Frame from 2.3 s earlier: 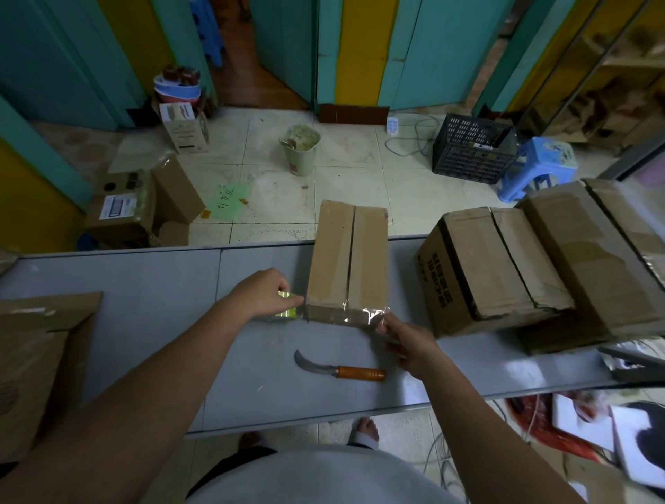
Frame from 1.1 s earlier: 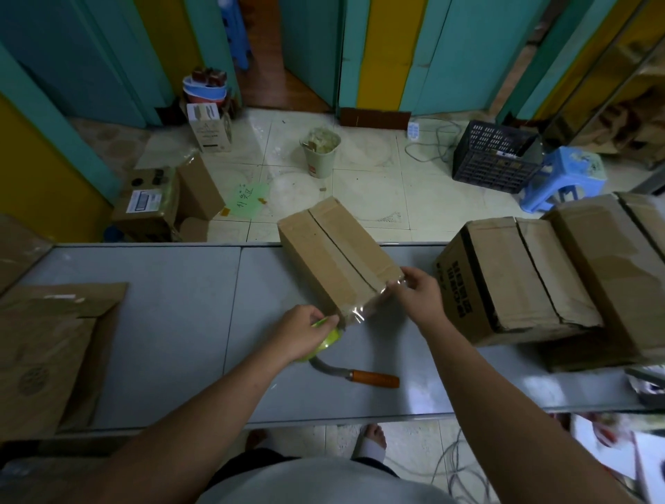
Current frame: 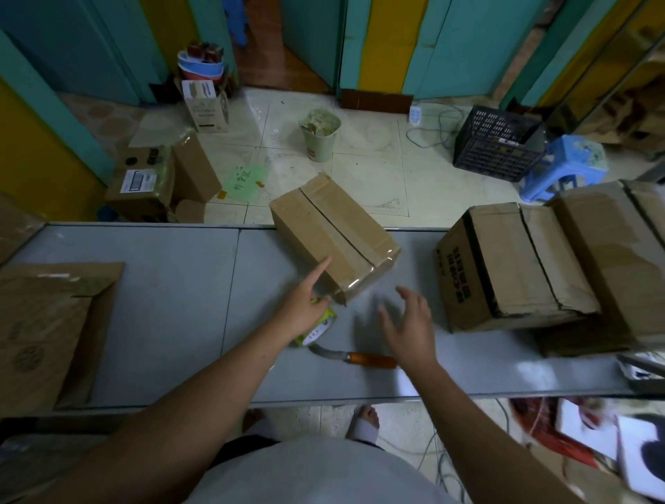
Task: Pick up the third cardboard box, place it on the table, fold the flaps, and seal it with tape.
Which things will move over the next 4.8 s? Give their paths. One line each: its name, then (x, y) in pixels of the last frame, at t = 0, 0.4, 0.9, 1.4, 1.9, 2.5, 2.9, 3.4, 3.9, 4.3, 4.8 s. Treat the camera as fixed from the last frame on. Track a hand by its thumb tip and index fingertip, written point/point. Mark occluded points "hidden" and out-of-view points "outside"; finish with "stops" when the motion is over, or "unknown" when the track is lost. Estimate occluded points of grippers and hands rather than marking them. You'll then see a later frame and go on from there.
roll of clear tape with yellow-green core: (315, 326) (311, 333) (297, 327) (287, 322) (282, 314) (290, 313) (285, 309) (287, 302) (292, 285) (261, 292) (260, 312)
curved knife with orange handle: (350, 357) (355, 354) (366, 313) (345, 299) (362, 317) (354, 312) (352, 322) (374, 346) stops
left hand: (329, 296)/(329, 252) (329, 294)/(335, 252) (331, 298)/(332, 250) (331, 297)/(331, 250) (332, 292)/(333, 248) (330, 290)/(332, 248) (328, 288)/(333, 247) (322, 298)/(330, 252) (312, 295)/(324, 247) (293, 320)/(288, 259) (326, 269)/(320, 252)
right hand: (380, 308)/(398, 288) (362, 358)/(364, 351) (368, 322)/(371, 321) (346, 300)/(352, 307) (365, 321)/(373, 338) (356, 317)/(364, 330) (353, 325)/(362, 333) (383, 348)/(384, 329) (340, 289)/(342, 276) (333, 294)/(342, 273) (387, 247)/(386, 237)

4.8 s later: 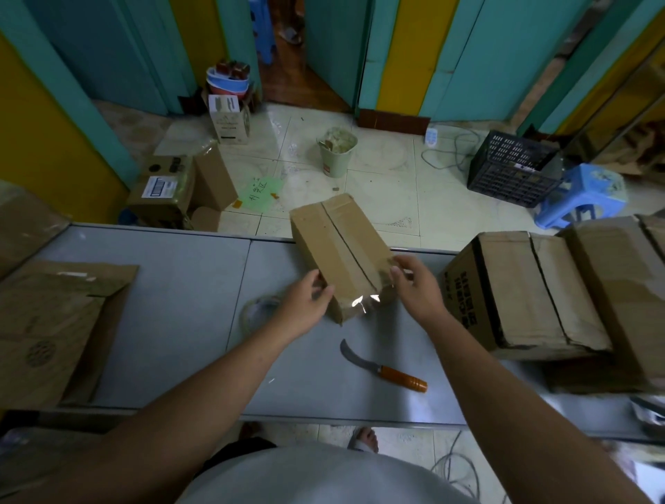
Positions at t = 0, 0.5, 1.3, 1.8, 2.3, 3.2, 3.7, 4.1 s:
small brown cardboard box: (343, 255) (348, 262) (344, 263) (343, 264) (343, 266) (344, 273) stops
left hand: (332, 286)/(328, 269) (332, 307)/(333, 285) (309, 312)/(326, 295) (293, 311)/(322, 293) (300, 312)/(295, 307) (291, 316)/(293, 319) (290, 317)/(309, 291) (300, 321)/(312, 296)
right hand: (394, 269)/(394, 259) (355, 315)/(359, 298) (372, 321)/(362, 303) (381, 323)/(361, 302) (375, 325)/(376, 324) (378, 334)/(375, 327) (381, 336)/(372, 304) (371, 340)/(370, 310)

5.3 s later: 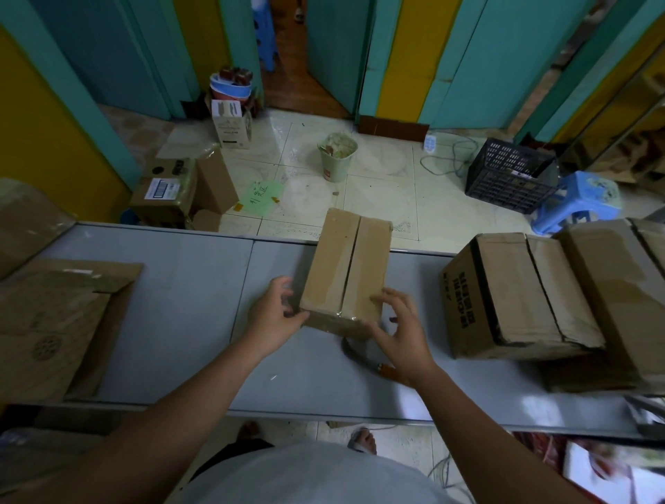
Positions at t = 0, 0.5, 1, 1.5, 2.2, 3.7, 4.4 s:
small brown cardboard box: (347, 272) (359, 266) (368, 266) (356, 266) (363, 261) stops
roll of clear tape with yellow-green core: (260, 315) (260, 315) (260, 315) (260, 315) (260, 315) (316, 288) (325, 315)
left hand: (306, 314)/(293, 281) (325, 280)/(310, 262) (323, 245)/(317, 219) (335, 287)/(301, 271) (332, 269)/(324, 242) (339, 320)/(325, 308) (341, 312)/(328, 323)
right hand: (364, 322)/(374, 298) (366, 309)/(375, 299) (397, 287)/(421, 279) (378, 304)/(407, 301) (384, 306)/(390, 287) (344, 293)/(341, 292) (379, 299)/(375, 304)

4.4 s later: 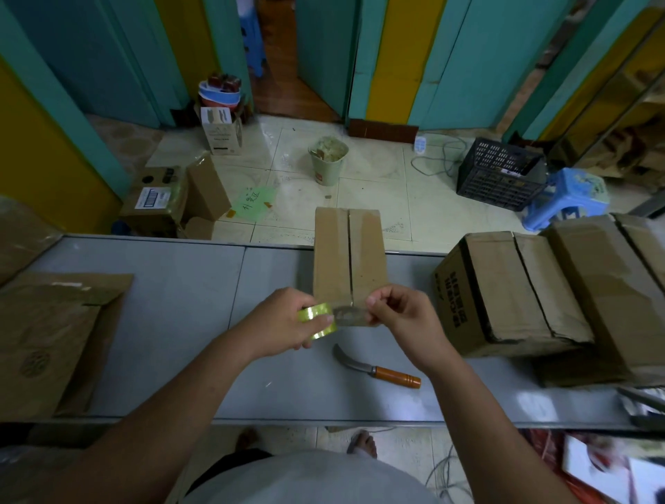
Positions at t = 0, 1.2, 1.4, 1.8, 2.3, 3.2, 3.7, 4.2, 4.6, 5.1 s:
roll of clear tape with yellow-green core: (315, 320) (285, 319) (288, 306) (269, 318) (267, 317) (275, 315) (285, 323) (307, 337) (309, 335) (306, 343)
curved knife with orange handle: (375, 371) (375, 371) (375, 371) (375, 371) (375, 371) (375, 371) (375, 371) (375, 371) (375, 371) (366, 344)
left hand: (332, 316)/(320, 327) (316, 304)/(274, 320) (298, 282)/(275, 304) (299, 300)/(262, 304) (302, 300)/(265, 300) (309, 302)/(278, 300) (314, 305)/(292, 315) (329, 312)/(307, 326) (325, 320)/(318, 278) (325, 326)/(332, 278)
right hand: (370, 301)/(366, 307) (405, 287)/(404, 294) (407, 295)/(407, 302) (406, 296)/(407, 306) (403, 305)/(404, 313) (388, 314)/(385, 316) (391, 298)/(391, 295) (404, 298)/(401, 300) (376, 378)/(379, 365) (367, 352)/(367, 352)

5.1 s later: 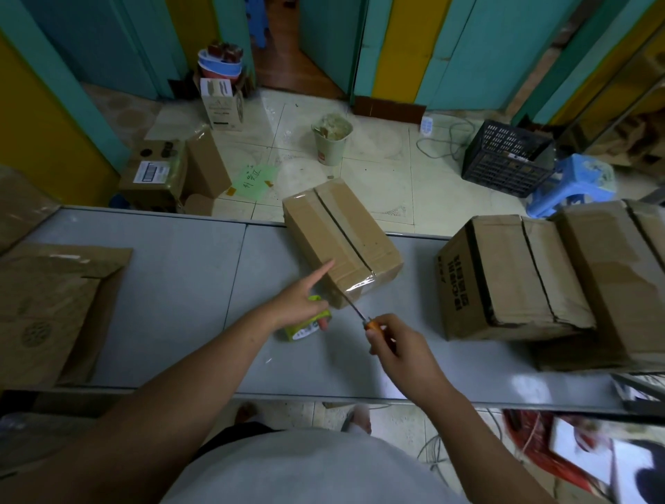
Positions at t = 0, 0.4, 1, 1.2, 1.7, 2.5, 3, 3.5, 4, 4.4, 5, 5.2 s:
roll of clear tape with yellow-green core: (308, 321) (302, 322) (298, 316) (296, 311) (296, 308) (266, 287) (266, 305) stops
curved knife with orange handle: (368, 323) (352, 310) (349, 307) (359, 325) (383, 357) stops
left hand: (326, 305)/(335, 257) (330, 305)/(338, 257) (321, 300)/(336, 256) (316, 300)/(337, 258) (314, 304)/(335, 259) (298, 306)/(304, 251) (313, 289)/(306, 254) (333, 292)/(334, 279) (313, 299)/(324, 278) (304, 297)/(317, 278) (294, 297)/(291, 284) (294, 296)/(293, 286)
right hand: (368, 331)/(369, 332) (353, 312)/(359, 320) (350, 307)/(357, 323) (360, 330)/(364, 340) (386, 366)/(389, 354) (330, 292)/(341, 275) (385, 261)/(382, 253) (345, 293)/(347, 281) (370, 298)/(356, 283) (374, 299)/(363, 281) (375, 303)/(374, 296) (372, 304)/(370, 298)

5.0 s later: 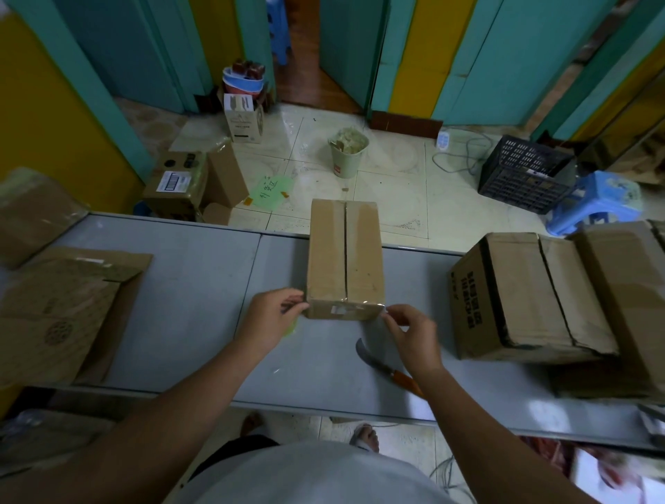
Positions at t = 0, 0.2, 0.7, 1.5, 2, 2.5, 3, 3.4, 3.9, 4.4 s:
small brown cardboard box: (346, 259) (346, 259) (344, 262) (350, 267) (350, 266) (357, 257) (356, 256) (357, 268) (358, 266) (360, 256)
roll of clear tape with yellow-green core: (283, 324) (283, 324) (283, 324) (283, 324) (283, 324) (283, 324) (269, 307) (262, 309) stops
left hand: (304, 308)/(302, 295) (305, 307)/(304, 297) (296, 305)/(300, 289) (294, 303)/(302, 294) (301, 295)/(302, 288) (300, 307)/(294, 307) (294, 328)/(280, 326) (281, 337)/(260, 334) (341, 271)/(335, 269) (322, 273)/(333, 275)
right hand: (385, 318)/(385, 311) (382, 319)/(381, 313) (383, 323)/(380, 312) (378, 333)/(370, 301) (373, 332)/(369, 307) (383, 314)/(378, 290) (377, 319)/(377, 294) (385, 327)/(380, 303) (383, 287)/(387, 282) (398, 274)/(379, 280)

